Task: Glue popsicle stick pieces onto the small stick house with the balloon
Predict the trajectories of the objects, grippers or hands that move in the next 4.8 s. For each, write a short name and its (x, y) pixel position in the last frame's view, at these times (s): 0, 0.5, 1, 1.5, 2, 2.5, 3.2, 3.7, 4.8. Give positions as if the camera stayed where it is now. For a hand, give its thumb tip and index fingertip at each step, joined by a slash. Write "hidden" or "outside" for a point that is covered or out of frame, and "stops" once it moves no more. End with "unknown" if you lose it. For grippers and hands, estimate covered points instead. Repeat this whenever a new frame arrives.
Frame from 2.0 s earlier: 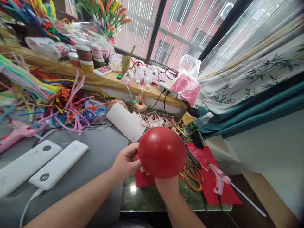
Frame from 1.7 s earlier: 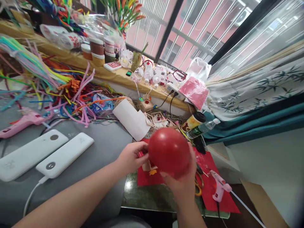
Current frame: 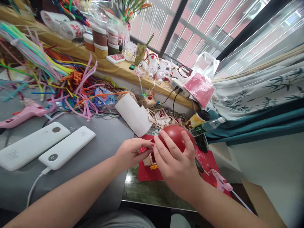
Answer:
red balloon: (176, 139) (172, 141) (168, 140) (167, 142) (167, 143) (166, 143) (165, 149) (164, 152) (166, 146)
left hand: (150, 150)/(153, 148) (149, 154)/(146, 154) (147, 154)/(144, 156) (145, 155)/(140, 156) (145, 156)/(143, 156) (147, 152)/(150, 153) (147, 153)/(150, 153) (148, 154)/(150, 151) (149, 137)/(149, 129)
right hand: (159, 155)/(150, 150) (156, 160)/(150, 154) (160, 162)/(146, 159) (158, 166)/(147, 160) (156, 169)/(147, 160) (156, 170)/(148, 161) (163, 162)/(179, 144) (156, 167)/(174, 151) (184, 166)/(195, 159)

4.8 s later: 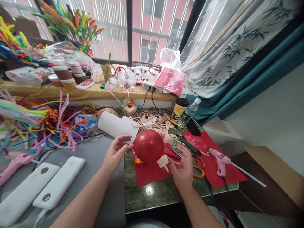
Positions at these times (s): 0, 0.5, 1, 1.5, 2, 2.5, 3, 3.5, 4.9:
red balloon: (149, 146) (145, 144) (134, 135) (124, 131) (127, 130) (129, 132) (133, 134) (131, 133) (133, 136)
small popsicle stick sign: (163, 162) (163, 162) (163, 162) (163, 162) (166, 164) (178, 153) (168, 141) (168, 142) (169, 139)
left hand: (129, 145)/(129, 138) (144, 160)/(132, 136) (130, 147)/(131, 138) (128, 139)/(121, 133) (124, 138)/(123, 133) (127, 139)/(124, 134) (126, 139)/(126, 135) (123, 137)/(127, 136) (135, 154)/(131, 140)
right hand: (171, 159)/(178, 149) (159, 155)/(155, 154) (190, 142)/(189, 141) (171, 158)/(168, 157) (166, 168)/(167, 161) (177, 151)/(180, 150) (168, 142)/(170, 137) (167, 140)/(172, 139) (171, 140)/(171, 140)

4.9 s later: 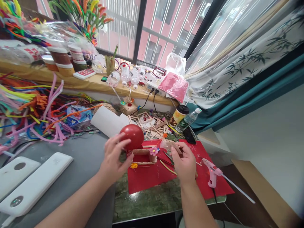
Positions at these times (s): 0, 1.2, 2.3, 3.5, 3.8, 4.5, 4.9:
red balloon: (132, 137) (137, 145) stops
small popsicle stick house with flowers: (144, 157) (147, 165) (146, 174) (144, 190) (145, 189) (143, 185) (145, 183)
small popsicle stick sign: (172, 146) (159, 150) (161, 148) (151, 164) (145, 162) (143, 161) (147, 159)
left hand: (132, 157)/(130, 141) (143, 174)/(144, 161) (141, 163)/(145, 165) (137, 182)/(136, 181) (138, 181)/(136, 182) (139, 175)/(135, 177) (135, 176)/(138, 176)
right hand: (172, 147)/(171, 147) (160, 155)/(157, 153) (161, 151)/(159, 150) (154, 168)/(150, 166) (149, 167)/(146, 169) (149, 167)/(145, 168) (153, 164)/(148, 166)

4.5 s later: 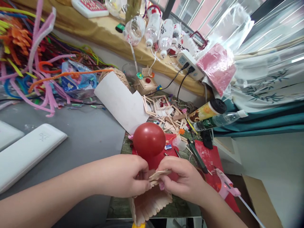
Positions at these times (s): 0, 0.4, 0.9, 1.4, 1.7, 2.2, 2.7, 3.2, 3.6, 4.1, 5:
small popsicle stick house with flowers: (151, 198) (153, 195) (155, 188) (154, 194) (156, 193) (163, 191) (164, 187) (161, 197) (159, 201) (157, 199) (162, 200)
small popsicle stick sign: (161, 174) (166, 170) (172, 169) (174, 172) (177, 171) (175, 172) (183, 188) (176, 193) (175, 198) (170, 201) (168, 170)
left hand: (150, 190)/(143, 185) (144, 186)/(147, 186) (150, 174)/(155, 180) (148, 180)/(154, 182) (151, 183)/(156, 183) (156, 182)/(162, 187) (158, 195)/(167, 197) (160, 205)/(154, 204) (159, 189)/(156, 197) (156, 191)/(156, 197) (157, 190)/(165, 193)
right hand: (165, 179)/(160, 182) (171, 176)/(164, 178) (170, 172)/(169, 173) (174, 172)/(173, 173) (179, 173)/(179, 179) (176, 176)/(173, 177) (187, 192)/(181, 192) (181, 197)/(174, 201) (181, 206)/(172, 197) (176, 207)/(167, 198) (165, 167)/(164, 164)

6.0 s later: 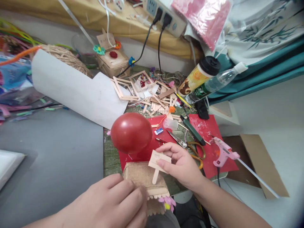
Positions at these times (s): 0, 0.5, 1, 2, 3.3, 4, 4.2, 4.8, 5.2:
small popsicle stick house with flowers: (146, 187) (150, 189) (150, 196) (137, 149) (136, 148) (135, 149) stops
small popsicle stick sign: (159, 162) (161, 164) (169, 179) (157, 170) (142, 173) (155, 144) (148, 140) (145, 141) (156, 140)
left hand: (141, 205)/(146, 206) (147, 200)/(146, 203) (144, 190)/(147, 199) (134, 166)/(135, 161) (129, 162)/(135, 161) (131, 159)/(134, 161) (131, 160)/(134, 162) (138, 165)/(133, 162) (137, 165)/(134, 164)
right hand: (156, 161)/(157, 153) (160, 166)/(160, 157) (172, 182)/(178, 176) (164, 172)/(160, 173) (149, 173)/(148, 182) (155, 148)/(151, 143) (148, 142)/(141, 136) (142, 145)/(137, 134) (156, 143)/(154, 132)

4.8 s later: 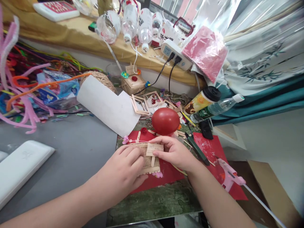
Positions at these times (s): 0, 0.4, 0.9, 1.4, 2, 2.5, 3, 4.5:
small popsicle stick sign: (155, 151) (165, 151) (166, 182) (169, 184) (160, 187) (151, 188) (157, 181) (166, 149)
left hand: (147, 171)/(144, 167) (147, 171)/(144, 169) (146, 166)/(148, 170) (146, 161)/(148, 163) (145, 168)/(150, 162) (144, 166)/(149, 161) (137, 188)/(151, 159) (143, 173)/(150, 149)
right hand: (152, 153)/(149, 144) (164, 154)/(164, 143) (172, 184)/(169, 188) (172, 188)/(174, 193) (169, 189)/(162, 192) (159, 193)/(154, 195) (162, 183)/(159, 177) (174, 154)/(171, 154)

